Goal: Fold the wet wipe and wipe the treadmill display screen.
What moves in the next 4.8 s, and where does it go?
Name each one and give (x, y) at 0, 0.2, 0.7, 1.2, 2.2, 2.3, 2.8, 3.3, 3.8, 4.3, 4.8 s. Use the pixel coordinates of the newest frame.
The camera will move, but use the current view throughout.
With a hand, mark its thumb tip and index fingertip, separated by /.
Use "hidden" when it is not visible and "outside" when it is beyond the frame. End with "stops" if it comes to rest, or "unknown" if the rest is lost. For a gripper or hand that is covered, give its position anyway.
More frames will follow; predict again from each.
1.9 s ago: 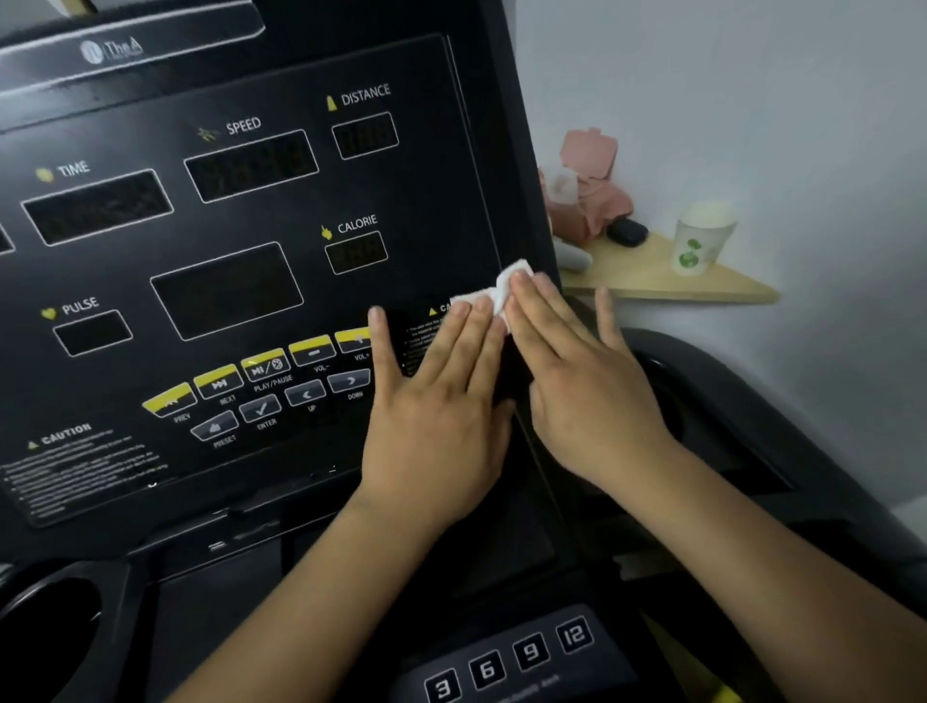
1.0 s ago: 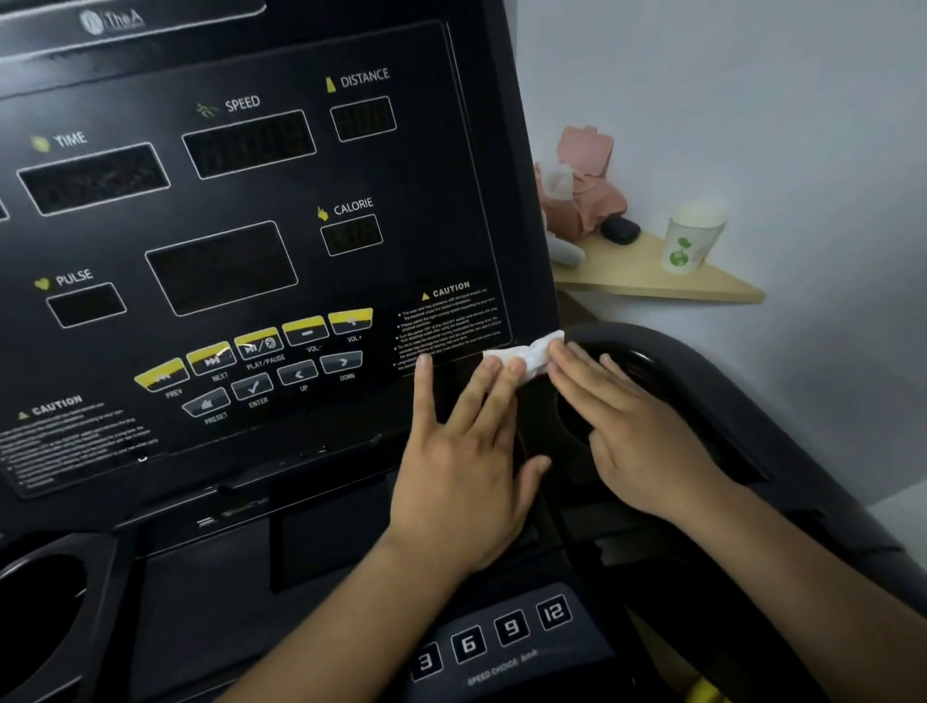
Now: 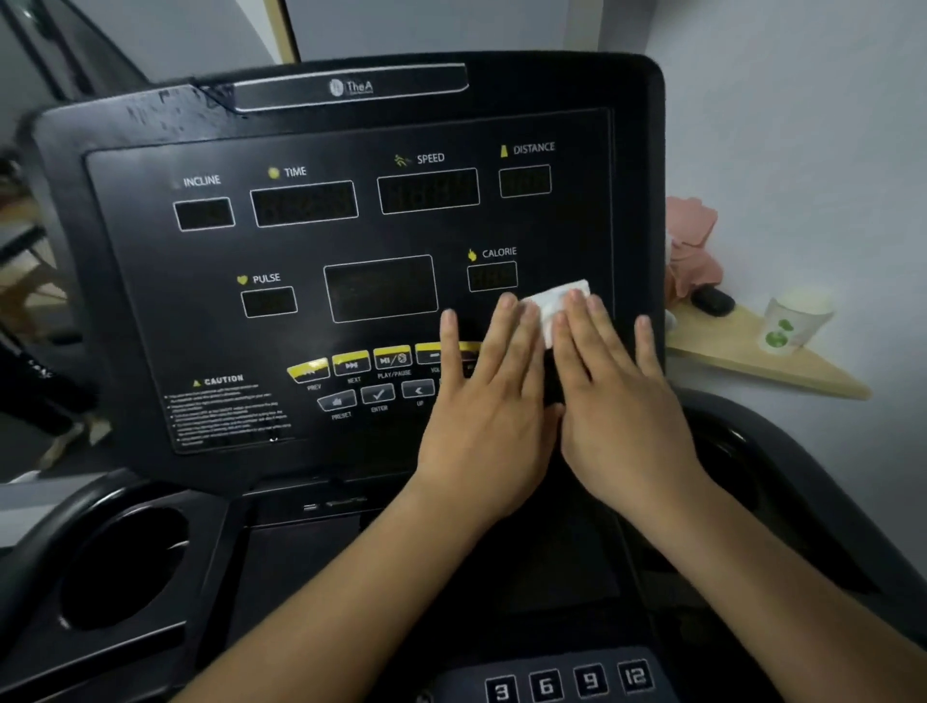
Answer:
white wet wipe: (552, 304) (518, 351) (411, 324) (315, 308) (182, 385) (170, 378) (144, 433) (157, 465) (155, 345) (200, 341) (280, 349)
left hand: (557, 399)/(537, 321) (507, 453)/(502, 375) (410, 411)/(401, 347) (318, 394)/(309, 326) (197, 468)/(182, 399) (183, 459)/(171, 392) (135, 511)/(149, 445) (129, 546)/(165, 478) (150, 421)/(166, 356) (196, 421)/(208, 352) (278, 438)/(284, 361)
right hand: (568, 408)/(565, 316) (531, 453)/(525, 368) (434, 417)/(430, 337) (341, 409)/(334, 323) (207, 484)/(195, 396) (194, 475)/(183, 389) (152, 523)/(175, 445) (185, 557)/(190, 477) (188, 429)/(206, 355) (247, 432)/(238, 355) (328, 456)/(300, 368)

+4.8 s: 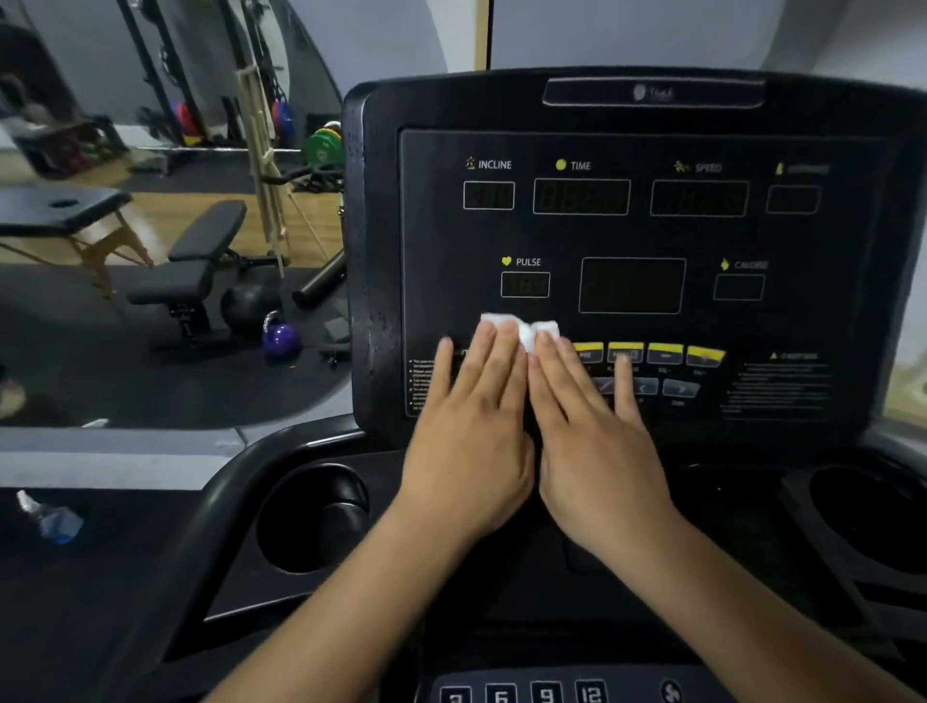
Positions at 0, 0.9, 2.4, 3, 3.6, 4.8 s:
white wet wipe: (523, 330) (665, 337) (850, 403) (856, 377) (789, 395) (507, 377)
left hand: (525, 414)/(521, 342) (662, 427)/(656, 354) (862, 488)/(853, 402) (874, 473)/(867, 384) (789, 489)/(765, 411) (517, 447)/(493, 388)
right hand: (550, 439)/(538, 351) (684, 445)/(676, 357) (839, 500)/(859, 412) (865, 461)/(862, 383) (787, 490)/(802, 407) (539, 463)/(520, 390)

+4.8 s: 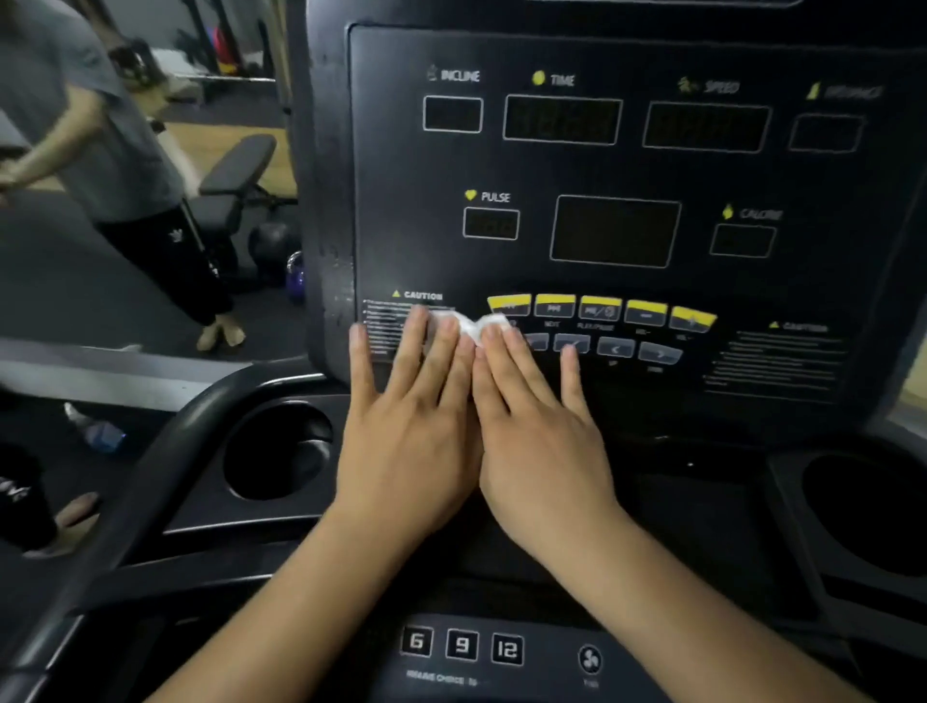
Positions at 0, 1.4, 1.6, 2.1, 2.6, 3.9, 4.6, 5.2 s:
white wet wipe: (469, 325) (469, 383) (452, 373) (468, 388) (532, 368) (706, 408) (803, 410) (679, 410)
left hand: (470, 399)/(455, 335) (458, 464)/(449, 395) (452, 451)/(444, 388) (475, 454)/(479, 412) (514, 454)/(531, 383) (729, 508)/(726, 428) (805, 525)/(823, 433) (702, 490)/(691, 436)
right hand: (490, 418)/(483, 340) (524, 475)/(500, 400) (491, 448)/(466, 390) (515, 478)/(491, 412) (578, 447)/(555, 370) (751, 487)/(725, 412) (857, 482)/(817, 418) (733, 459)/(690, 421)

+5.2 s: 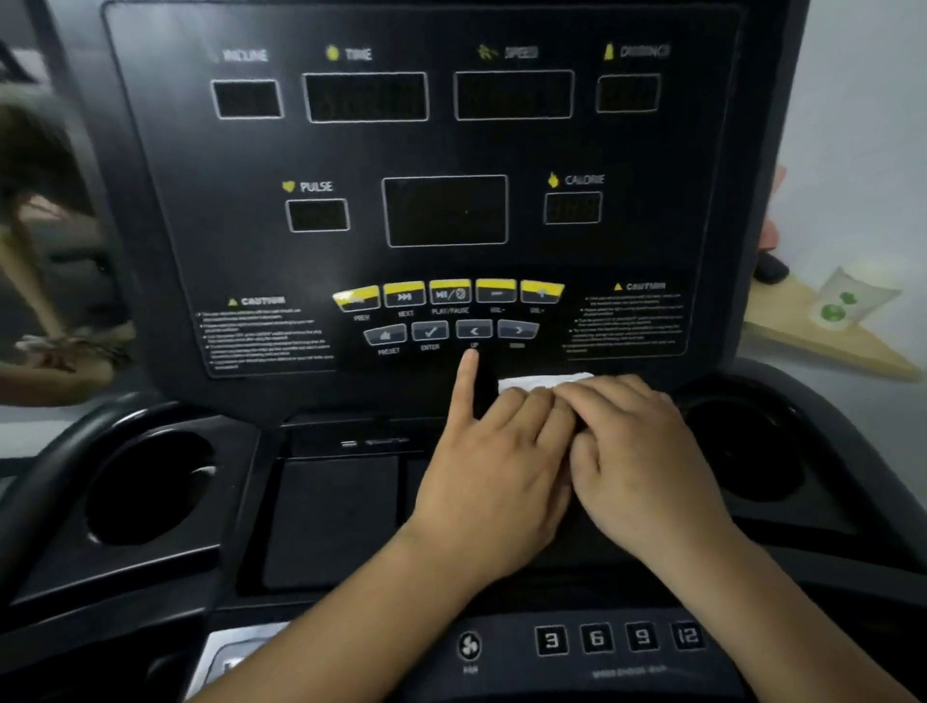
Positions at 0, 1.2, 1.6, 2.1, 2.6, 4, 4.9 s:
white wet wipe: (543, 383) (270, 519) (245, 493) (292, 530) (309, 479) (292, 504) (360, 549)
left hand: (567, 458)/(559, 406) (227, 546)/(265, 514) (203, 549)/(255, 466) (276, 594)/(295, 497) (307, 567)/(321, 504) (290, 563)/(324, 531) (363, 613)/(369, 594)
right hand: (589, 424)/(558, 391) (296, 536)/(283, 531) (225, 557)/(253, 510) (293, 581)/(316, 540) (310, 550)/(320, 493) (295, 571)/(300, 518) (369, 580)/(386, 612)

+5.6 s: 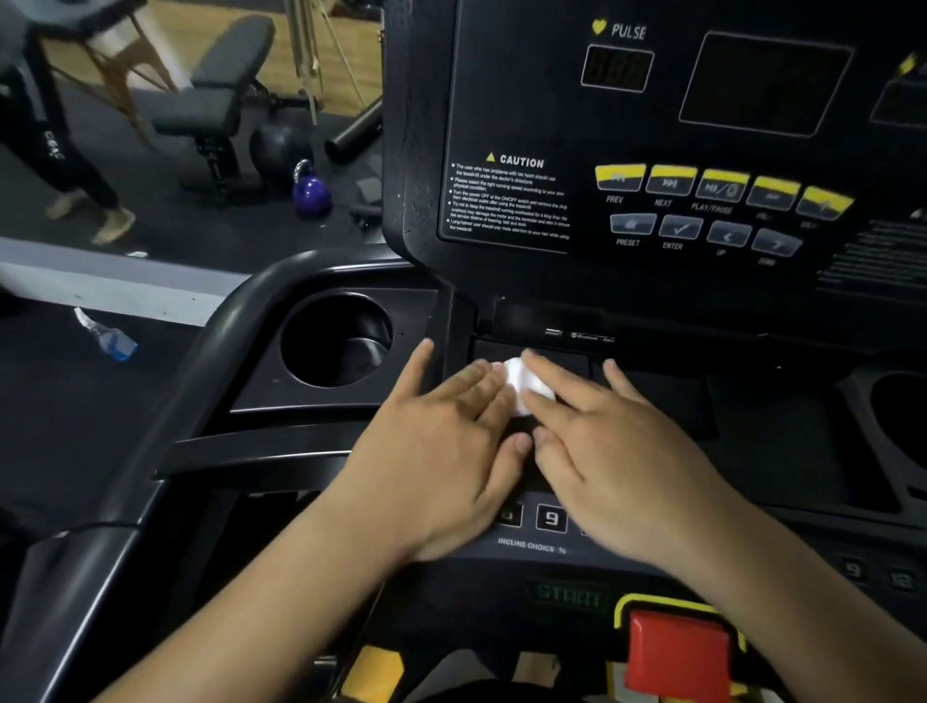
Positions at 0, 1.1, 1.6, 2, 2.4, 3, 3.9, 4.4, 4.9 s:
white wet wipe: (521, 383) (528, 362) (550, 388) (594, 433) (661, 438) (799, 408) (842, 430) (842, 433) (721, 459)
left hand: (516, 438)/(500, 398) (543, 398)/(524, 380) (572, 448)/(551, 407) (627, 482)/(595, 466) (700, 507)/(662, 476) (825, 485)/(757, 446) (878, 517)/(814, 472) (878, 517)/(829, 469) (742, 513)/(707, 504)
right hand: (540, 423)/(515, 391) (542, 401)/(518, 368) (577, 434)/(543, 400) (636, 493)/(593, 467) (682, 493)/(644, 460) (827, 440)/(764, 416) (866, 499)/(805, 447) (886, 495)/(805, 461) (767, 523)/(729, 528)

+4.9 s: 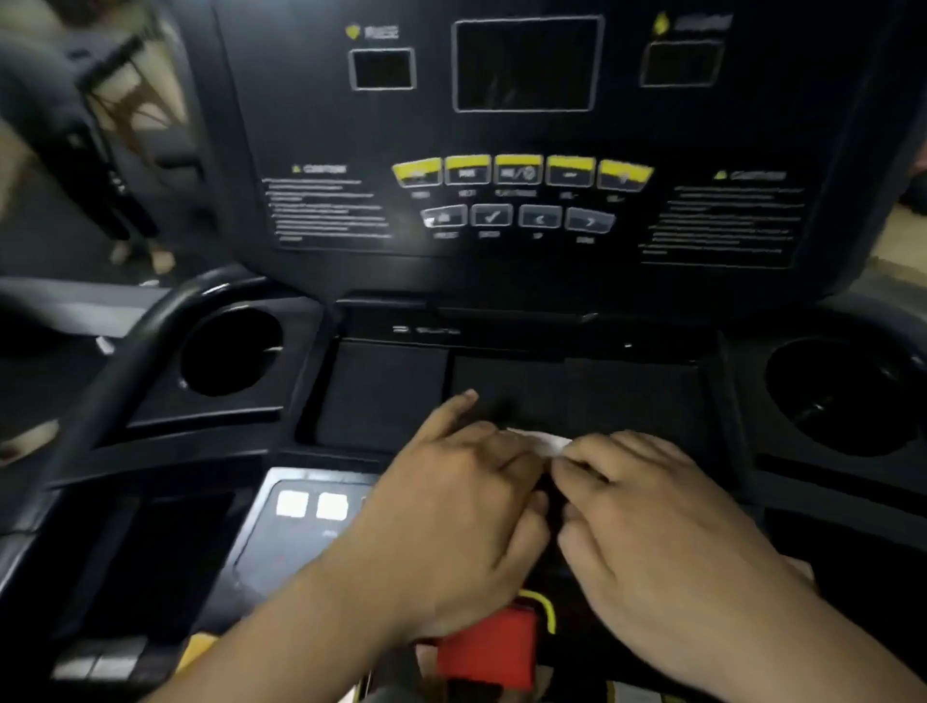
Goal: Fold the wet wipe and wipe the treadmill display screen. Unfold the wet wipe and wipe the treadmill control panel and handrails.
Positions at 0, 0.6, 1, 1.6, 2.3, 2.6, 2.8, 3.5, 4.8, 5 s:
white wet wipe: (542, 442) (300, 414) (275, 424) (283, 405) (265, 454) (206, 456) (187, 467) (176, 475) (179, 520) (201, 509)
left hand: (539, 495)/(541, 487) (277, 468)/(322, 422) (241, 448)/(293, 407) (240, 446)/(295, 403) (252, 427)/(258, 438) (182, 466)/(200, 435) (186, 507)/(204, 476) (170, 469)/(145, 479) (166, 587)/(209, 501) (181, 548)/(196, 521)
right hand: (562, 504)/(557, 511) (303, 480)/(313, 467) (262, 481)/(265, 426) (278, 506)/(277, 405) (253, 471)/(230, 456) (221, 435)/(204, 449) (203, 430)/(182, 447) (199, 458)/(168, 478) (157, 451)/(138, 461) (227, 448)/(226, 421)

